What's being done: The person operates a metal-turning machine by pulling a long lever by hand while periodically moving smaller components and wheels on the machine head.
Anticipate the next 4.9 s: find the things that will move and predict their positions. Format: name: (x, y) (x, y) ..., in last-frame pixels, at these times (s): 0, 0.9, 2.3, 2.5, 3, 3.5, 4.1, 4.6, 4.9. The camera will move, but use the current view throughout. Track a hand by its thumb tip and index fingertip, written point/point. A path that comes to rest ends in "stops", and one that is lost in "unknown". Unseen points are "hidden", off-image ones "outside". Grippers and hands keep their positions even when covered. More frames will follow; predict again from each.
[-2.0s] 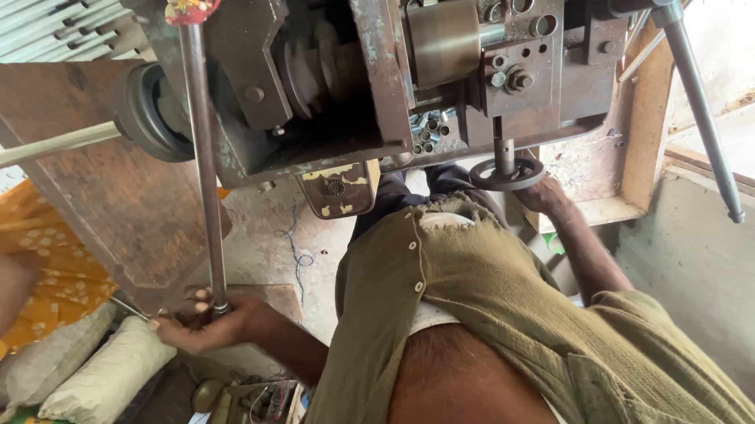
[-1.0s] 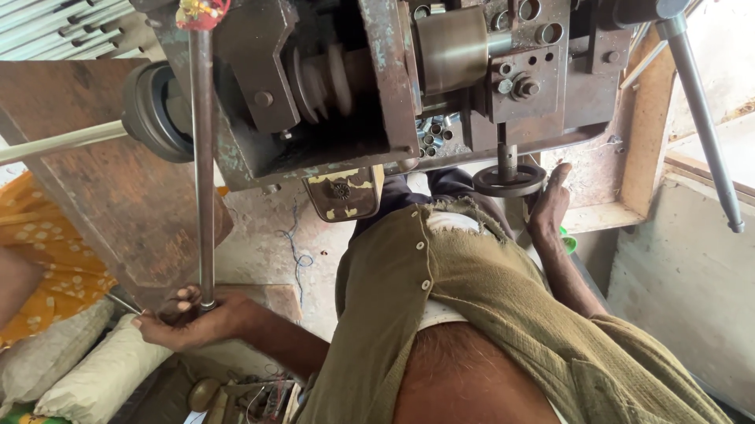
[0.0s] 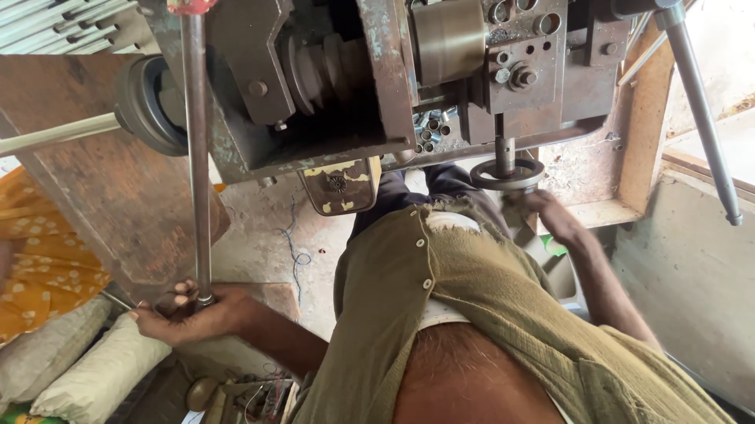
left hand: (130, 326)/(126, 298) (129, 323)/(127, 297) (121, 331)/(115, 294) (185, 278)/(133, 318) (121, 324)/(129, 300) (123, 328)/(129, 300) (130, 328)/(134, 300) (174, 282)/(135, 322) (173, 284)/(130, 326)
right hand: (520, 202)/(502, 202) (478, 185)/(476, 183) (517, 204)/(502, 202) (483, 178)/(473, 173) (519, 180)/(507, 175) (561, 162)/(522, 165) (515, 178)/(500, 197) (479, 202)/(474, 194) (480, 178)/(471, 171)

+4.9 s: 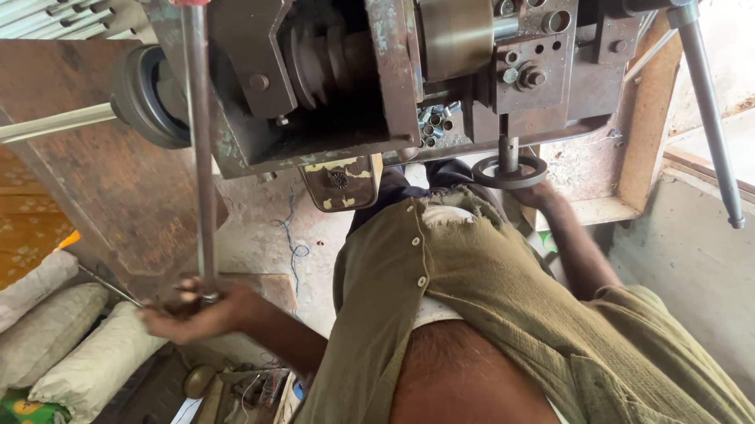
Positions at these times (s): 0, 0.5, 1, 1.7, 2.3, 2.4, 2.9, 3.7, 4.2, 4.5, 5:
left hand: (174, 277)/(131, 318) (121, 321)/(118, 289) (121, 318)/(126, 291) (124, 321)/(129, 298) (157, 283)/(112, 311) (119, 314)/(124, 292) (116, 315)/(118, 292) (124, 319)/(124, 294) (187, 277)/(147, 310) (189, 273)/(139, 312) (128, 319)/(116, 291)
right hand: (485, 175)/(475, 168) (474, 185)/(473, 189) (574, 161)/(528, 173) (495, 176)/(495, 181) (483, 183)/(485, 177) (477, 192)/(473, 186) (539, 172)/(513, 187) (475, 188)/(469, 196) (480, 180)/(475, 185) (482, 186)/(479, 178) (491, 183)/(486, 180)

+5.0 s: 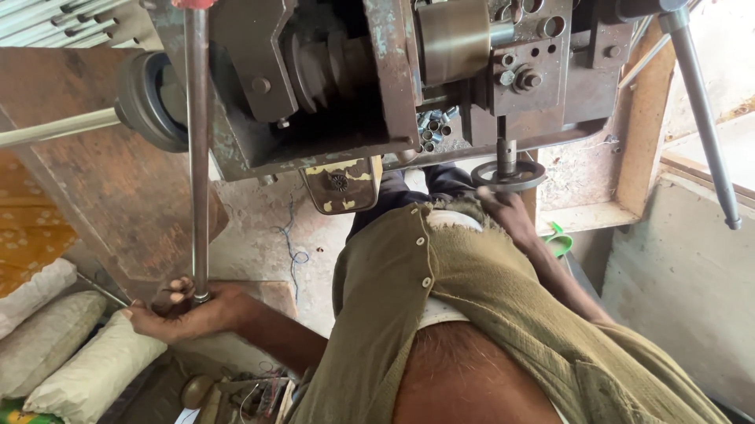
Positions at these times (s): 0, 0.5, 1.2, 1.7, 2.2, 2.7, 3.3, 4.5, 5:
long steel lever: (198, 150) (200, 148) (201, 153) (218, 156) (195, 153) stops
left hand: (126, 323)/(115, 295) (123, 319)/(119, 292) (127, 326)/(116, 298) (194, 283)/(143, 306) (164, 289)/(130, 317) (148, 304)/(117, 302) (126, 324)/(125, 291) (125, 325)/(117, 298) (125, 322)/(95, 301)
right hand: (488, 185)/(483, 183) (570, 164)/(526, 188) (485, 179)/(481, 185) (493, 184)/(481, 181) (490, 185)/(483, 177) (564, 166)/(522, 176) (491, 185)/(482, 199) (472, 191)/(470, 189) (566, 167)/(523, 186)

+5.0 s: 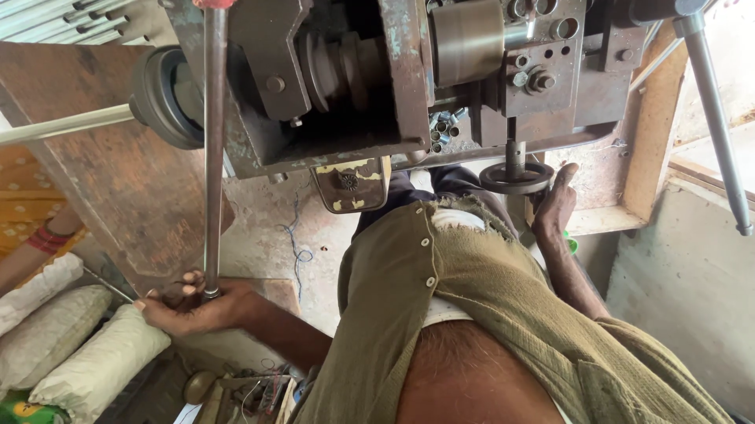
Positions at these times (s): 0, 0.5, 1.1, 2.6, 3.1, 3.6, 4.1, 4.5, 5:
left hand: (141, 313)/(113, 292) (140, 317)/(142, 289) (189, 274)/(149, 310) (136, 316)/(138, 288) (170, 280)/(130, 293) (193, 272)/(154, 309) (137, 316)/(138, 288) (160, 286)/(120, 295) (142, 317)/(133, 288)
right hand: (578, 164)/(534, 184) (528, 176)/(512, 199) (485, 185)/(476, 175) (581, 160)/(533, 175) (520, 175)/(515, 175) (502, 174)/(491, 172) (488, 189)/(486, 181) (572, 167)/(530, 173) (575, 162)/(541, 192)

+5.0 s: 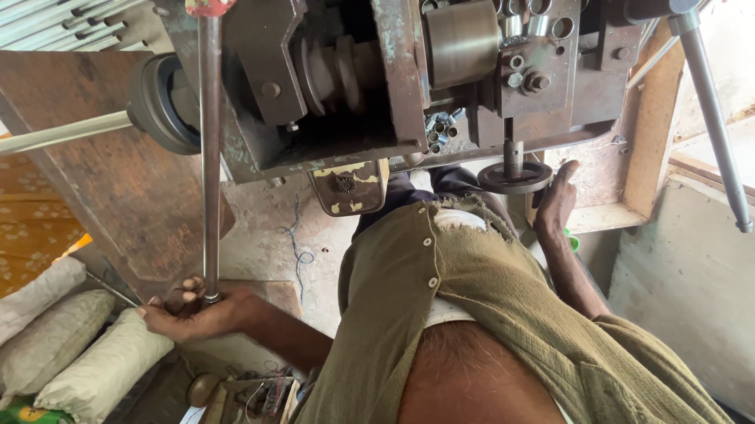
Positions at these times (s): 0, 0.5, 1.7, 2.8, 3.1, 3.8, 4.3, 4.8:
left hand: (143, 324)/(134, 294) (147, 315)/(130, 291) (141, 324)/(126, 293) (141, 323)/(132, 294) (206, 287)/(169, 324) (173, 280)/(136, 307) (151, 308)/(114, 297) (139, 315)/(131, 289)
right hand: (576, 159)/(542, 189) (531, 188)/(517, 185) (568, 164)/(530, 170) (537, 187)/(524, 187) (499, 178)/(486, 172) (487, 187)/(485, 188) (584, 158)/(545, 189) (490, 184)/(491, 177)

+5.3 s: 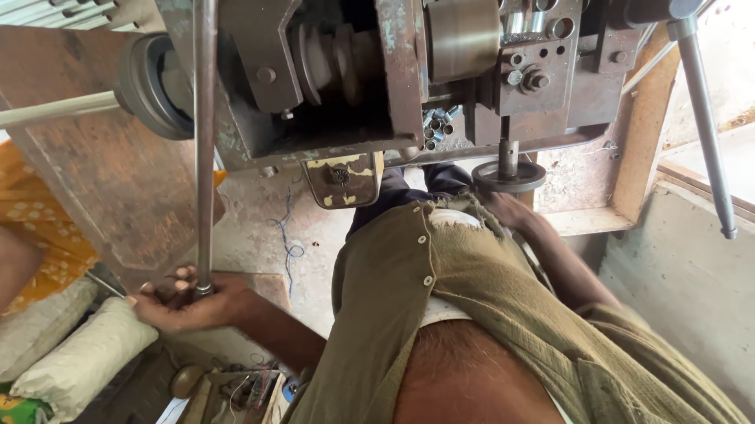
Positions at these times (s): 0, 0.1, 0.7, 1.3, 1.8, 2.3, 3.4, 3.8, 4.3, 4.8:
left hand: (180, 262)/(127, 298) (186, 268)/(137, 309) (163, 271)/(121, 297) (154, 295)/(113, 295) (131, 315)/(115, 283) (189, 272)/(147, 300) (164, 270)/(120, 302) (149, 296)/(107, 298) (158, 297)/(117, 293) (193, 276)/(153, 304)
right hand: (482, 196)/(475, 181) (490, 186)/(477, 174) (487, 182)/(485, 175) (577, 167)/(540, 196) (492, 184)/(483, 199) (482, 184)/(471, 184) (568, 172)/(527, 172) (576, 170)/(530, 191) (502, 178)/(497, 184) (497, 175)/(483, 173)

